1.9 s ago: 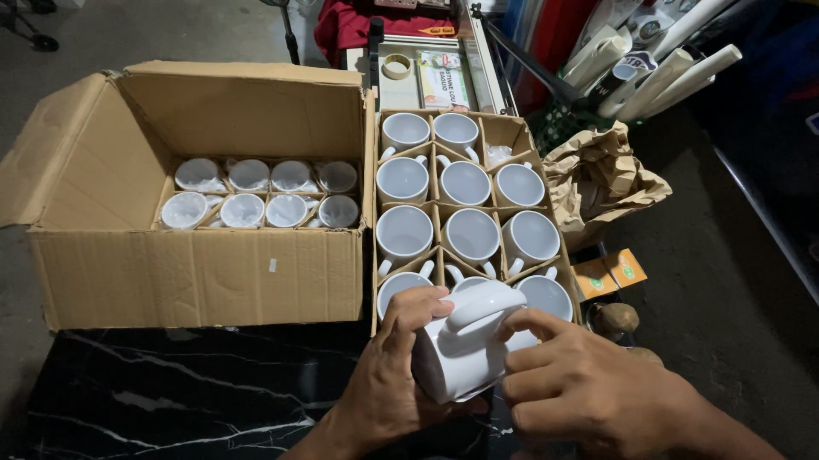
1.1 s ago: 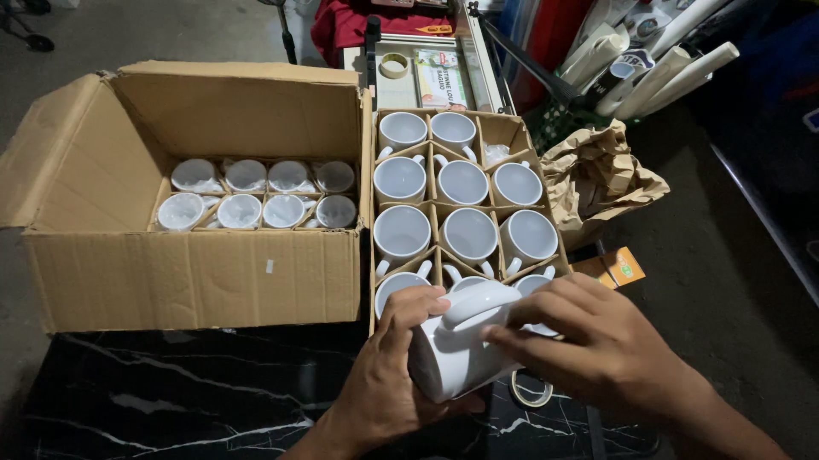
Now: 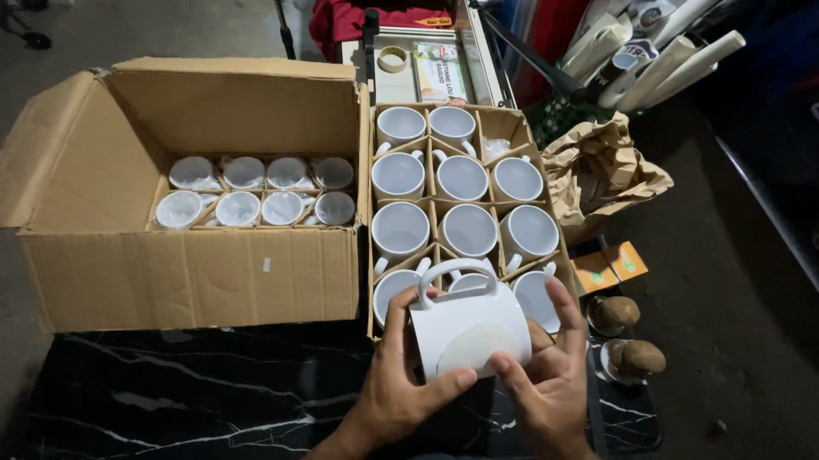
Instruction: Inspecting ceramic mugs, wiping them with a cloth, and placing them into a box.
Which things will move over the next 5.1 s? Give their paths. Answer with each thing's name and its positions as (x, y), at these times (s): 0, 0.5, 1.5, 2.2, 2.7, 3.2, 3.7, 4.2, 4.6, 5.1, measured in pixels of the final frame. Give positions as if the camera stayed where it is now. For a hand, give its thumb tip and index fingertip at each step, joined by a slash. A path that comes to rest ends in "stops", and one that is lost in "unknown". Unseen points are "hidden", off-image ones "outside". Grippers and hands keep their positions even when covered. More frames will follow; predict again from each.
left hand: (469, 376)/(432, 293) (465, 362)/(437, 296) (470, 383)/(431, 299) (463, 359)/(432, 301) (449, 349)/(425, 292) (466, 358)/(427, 294) (471, 364)/(428, 296) (462, 361)/(419, 296) (469, 362)/(417, 292) (476, 369)/(419, 300)
right hand: (495, 355)/(554, 282) (491, 355)/(552, 289) (499, 362)/(548, 307) (504, 350)/(502, 314) (545, 327)/(548, 300) (502, 353)/(496, 330) (503, 353)/(495, 326) (507, 334)/(525, 303) (488, 343)/(487, 294) (489, 329)/(474, 294)

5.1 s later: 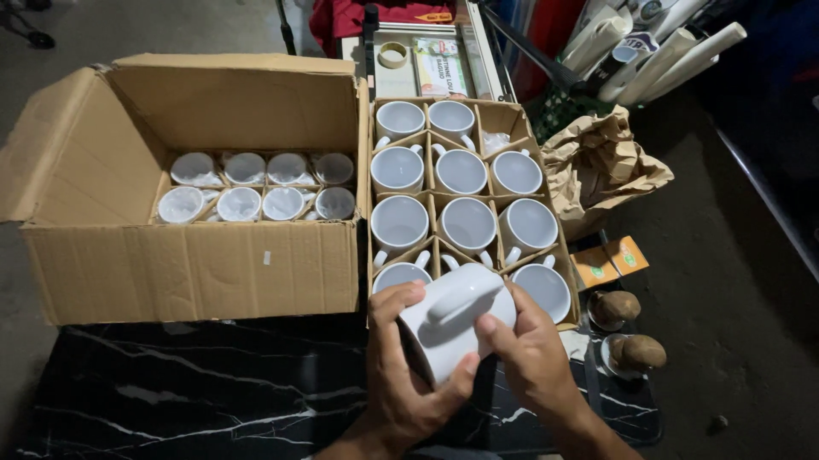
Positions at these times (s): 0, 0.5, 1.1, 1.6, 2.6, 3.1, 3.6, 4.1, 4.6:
white ceramic mug: (456, 322) (455, 324) (466, 333) (481, 352) (442, 332) (437, 335) (441, 336) (448, 334) (459, 330)
left hand: (471, 358)/(414, 290) (444, 344)/(410, 284) (413, 296)/(508, 319) (443, 344)/(458, 295) (401, 329)/(457, 304) (407, 340)/(451, 301) (417, 346)/(446, 299) (430, 344)/(452, 295) (435, 328)/(444, 286)
right hand: (485, 319)/(471, 286) (493, 357)/(481, 301) (531, 327)/(511, 314) (514, 316)/(505, 322) (608, 395)/(581, 426) (558, 375)/(549, 377) (494, 358)/(502, 351) (527, 310)/(508, 303) (533, 305)/(519, 322)

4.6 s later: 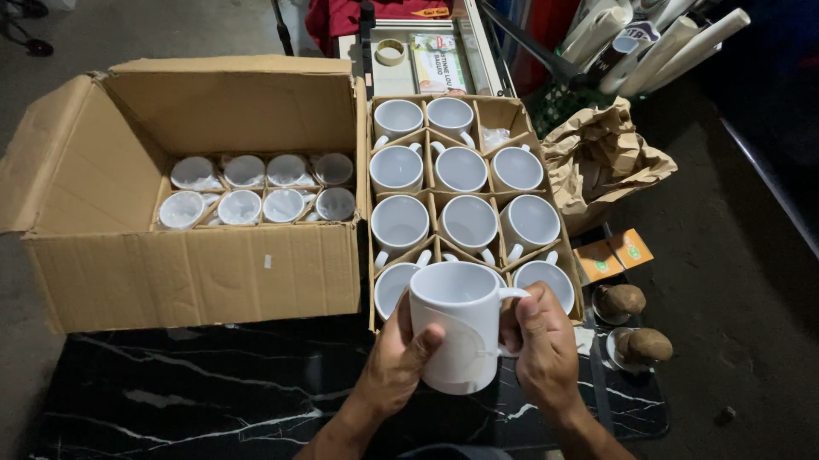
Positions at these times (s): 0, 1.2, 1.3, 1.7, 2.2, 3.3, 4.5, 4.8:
white ceramic mug: (457, 327) (457, 323) (457, 324) (450, 324) (448, 323) (470, 383) (506, 119) (506, 93)
left hand: (432, 327)/(442, 283) (465, 340)/(450, 285) (466, 338)/(450, 285) (463, 336)/(451, 285) (460, 332)/(452, 289) (462, 407)/(471, 306) (454, 289)/(425, 233) (451, 290)/(423, 233)
right hand: (532, 300)/(518, 318) (529, 301)/(517, 320) (527, 302)/(515, 321) (499, 330)/(512, 320) (484, 334)/(509, 318) (535, 422)/(483, 290) (484, 119)/(500, 91) (485, 144)/(494, 109)

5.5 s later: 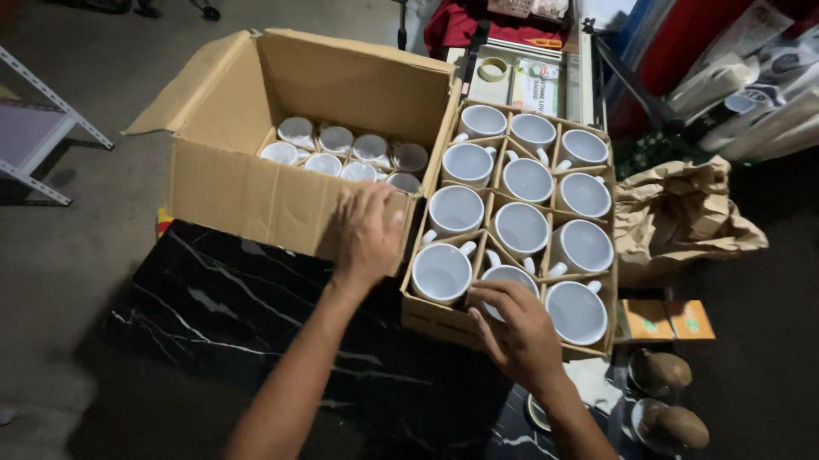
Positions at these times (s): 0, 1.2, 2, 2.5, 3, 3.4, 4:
large cardboard box: (311, 156) (267, 110) (248, 136) (210, 115) (197, 92) stops
cardboard tray of plastic-wrapped mugs: (343, 161) (343, 161) (343, 161) (343, 161) (315, 197) (318, 196) (308, 170)
left hand: (404, 220)/(394, 190) (298, 227)/(278, 213) (115, 170)/(119, 160) (162, 187)/(142, 194) (150, 184)/(133, 191) stops
right hand: (471, 314)/(472, 293) (377, 181)/(364, 134) (251, 254)/(253, 233) (269, 201)/(278, 197) (258, 265)/(268, 258) (256, 257)/(268, 260) (247, 206)/(263, 207)

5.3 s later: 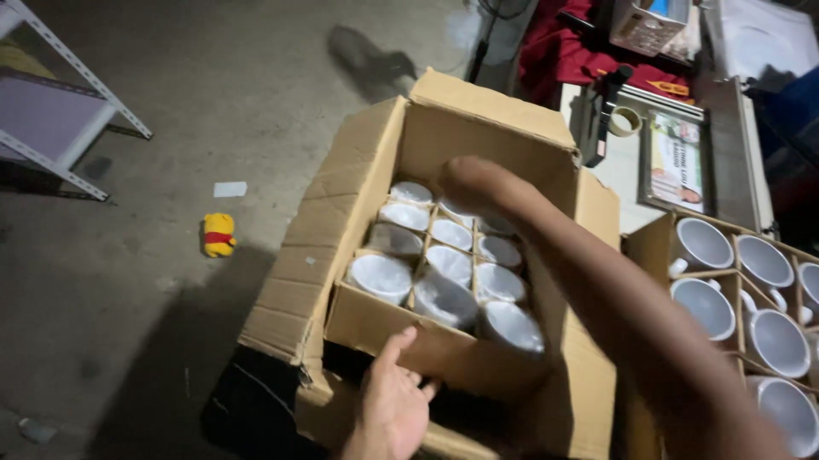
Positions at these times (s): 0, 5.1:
cardboard tray of plastic-wrapped mugs: (448, 266) (713, 429)
left hand: (405, 337)/(416, 329) outside
right hand: (444, 194)/(455, 196) outside

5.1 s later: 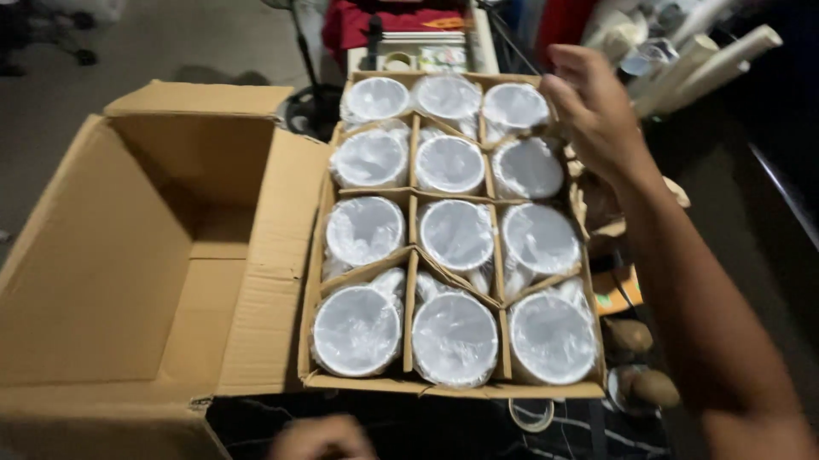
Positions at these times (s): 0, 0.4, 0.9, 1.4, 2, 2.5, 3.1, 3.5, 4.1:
plastic-wrapped white mug: (552, 337) (552, 337) (552, 337) (552, 337) (552, 337) (555, 309) (605, 311) (534, 334) (510, 341)
left hand: (377, 458)/(375, 455) (312, 308)/(337, 277) (324, 311)/(352, 300) (327, 313)/(365, 303) (440, 364)/(429, 311) (483, 368)/(459, 304) (467, 376)/(449, 302) (448, 412)/(493, 294) (433, 329)/(478, 290)
right hand: (549, 81)/(559, 50) (613, 288)/(575, 268) (588, 288)/(558, 271) (600, 288)/(564, 249) (615, 299)/(607, 260) (534, 377)/(557, 364) (577, 396)/(587, 372) outside/(511, 421) (512, 444)/(504, 368)

